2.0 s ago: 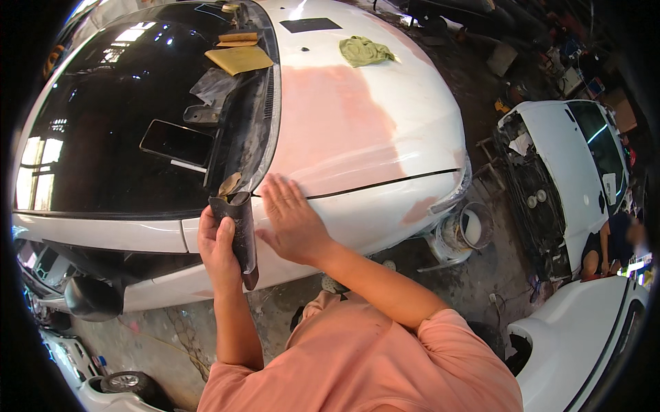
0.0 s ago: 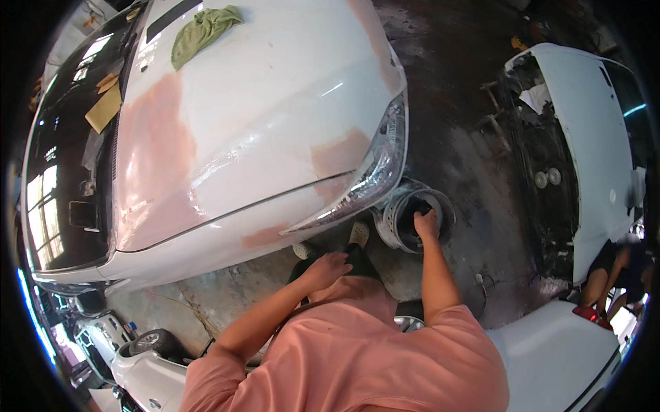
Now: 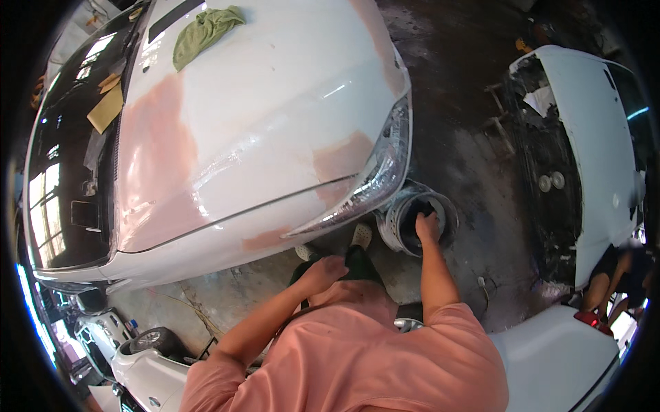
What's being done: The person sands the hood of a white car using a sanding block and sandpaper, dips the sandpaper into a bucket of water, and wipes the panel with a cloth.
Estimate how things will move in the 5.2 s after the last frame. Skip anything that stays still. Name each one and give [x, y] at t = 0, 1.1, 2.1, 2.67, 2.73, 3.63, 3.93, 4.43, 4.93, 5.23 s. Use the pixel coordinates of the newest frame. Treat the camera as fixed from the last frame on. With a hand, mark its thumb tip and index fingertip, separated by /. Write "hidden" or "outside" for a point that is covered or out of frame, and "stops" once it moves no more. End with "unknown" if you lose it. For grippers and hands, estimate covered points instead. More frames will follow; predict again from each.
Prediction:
black sandpaper sheet: [420, 211] [445, 221] [426, 188] [374, 203] [373, 212] [379, 198] [357, 203] [265, 241] [217, 230] [221, 217]
left hand: [344, 273]/[340, 263] [416, 222]/[413, 219] [416, 213]/[408, 178] [352, 195]/[365, 180] [350, 200]/[362, 186] [355, 219]/[341, 185] [363, 233]/[347, 195] [247, 242]/[269, 228] [228, 248]/[240, 234] [150, 253]/[149, 244]
right hand: [421, 214]/[433, 216] [464, 240]/[462, 234] [437, 193]/[445, 184] [398, 205]/[399, 179] [389, 209]/[385, 185] [392, 201]/[391, 181] [365, 211]/[360, 182] [271, 256]/[251, 221] [198, 246]/[197, 230] [217, 221]/[221, 207]

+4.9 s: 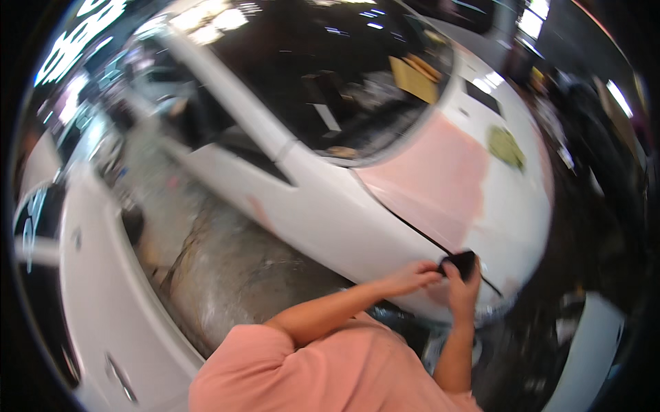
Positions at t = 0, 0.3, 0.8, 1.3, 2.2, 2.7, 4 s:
black sandpaper sheet: [458, 265] [469, 262] [451, 252] [468, 269] [428, 245] [424, 242] [395, 220]
left hand: [438, 278]/[442, 276] [362, 210]/[367, 204] [296, 121]/[288, 104] [292, 122]/[287, 105] [295, 123]/[292, 107] [298, 125]/[294, 109] [308, 130]/[304, 113]
right hand: [450, 263]/[457, 254] [462, 260]/[477, 257] [439, 247]/[452, 241] [458, 262]/[470, 257] [426, 240]/[425, 233] [419, 235]/[418, 230] [395, 219]/[393, 209]

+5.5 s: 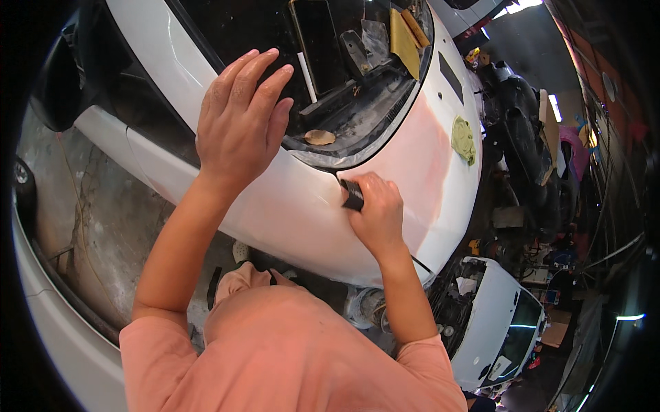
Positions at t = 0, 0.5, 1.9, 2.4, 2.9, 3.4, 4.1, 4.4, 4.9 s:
black sandpaper sheet: [354, 195] [354, 200] [418, 322] [427, 328] [391, 318] [395, 317] [399, 315] [410, 315] [401, 311]
left hand: [281, 98]/[286, 67] [275, 95]/[284, 64] [381, 233]/[417, 202] [423, 263]/[432, 229] [385, 319]/[386, 315] [361, 311]/[356, 307] [373, 313]/[372, 311] [384, 313]/[376, 310] [358, 318]/[361, 311]
right hand: [346, 193]/[351, 183] [355, 203]/[355, 191] [413, 316]/[418, 318] [425, 325]/[425, 326] [393, 316]/[394, 316] [356, 308]/[353, 309] [396, 320]/[400, 317] [412, 304]/[416, 304] [408, 309]/[404, 309]

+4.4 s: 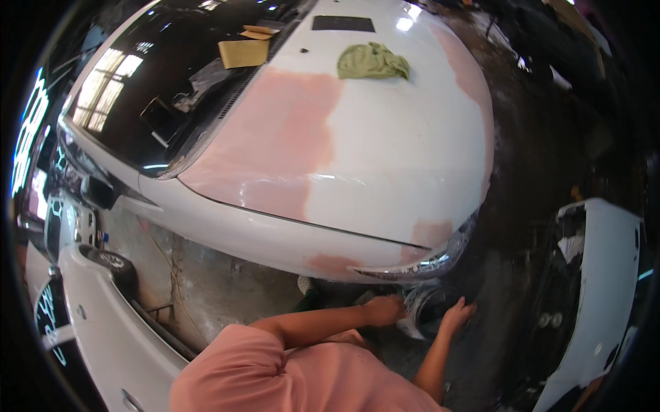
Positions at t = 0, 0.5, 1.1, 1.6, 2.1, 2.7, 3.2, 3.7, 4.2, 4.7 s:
black sandpaper sheet: [461, 314] [444, 310] [467, 228] [377, 197] stops
green cloth: [371, 62] [371, 62] [371, 62] [371, 62] [371, 62] [370, 67] [345, 56] [309, 99] [233, 156] [321, 144]
left hand: [404, 316]/[396, 313] [362, 323]/[372, 316] [342, 320]/[350, 307] [258, 303]/[257, 294] [158, 222]/[151, 218] [145, 189]/[134, 198] [145, 186]/[133, 195] [145, 185]/[136, 192] [150, 179]/[139, 186] [152, 182]/[140, 188]
right hand: [462, 298]/[473, 297] [453, 306]/[456, 307] [456, 232]/[474, 223] [393, 240]/[410, 220] [463, 248]/[479, 241] [370, 64]/[396, 58] [348, 54]/[355, 35] [305, 120]/[306, 103] [218, 186]/[220, 163] [311, 143]/[332, 124]

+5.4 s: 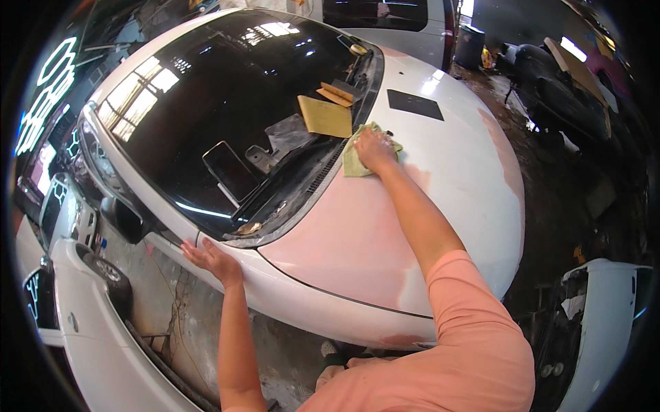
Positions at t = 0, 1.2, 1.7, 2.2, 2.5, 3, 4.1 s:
green cloth: [366, 150] [303, 258] [399, 300] [403, 312] [286, 271] [433, 361] [457, 378]
left hand: [204, 240]/[184, 241] [204, 249]/[185, 246] [261, 365]/[252, 363] [264, 363]/[262, 362] [275, 362]/[273, 358] [280, 371]/[277, 367] [362, 389]/[352, 387]
right hand: [354, 144]/[361, 134] [285, 266]/[290, 243] [390, 302]/[398, 287] [401, 297]/[405, 290] [276, 276]/[277, 267] [435, 356]/[443, 349] [462, 368]/[460, 367]

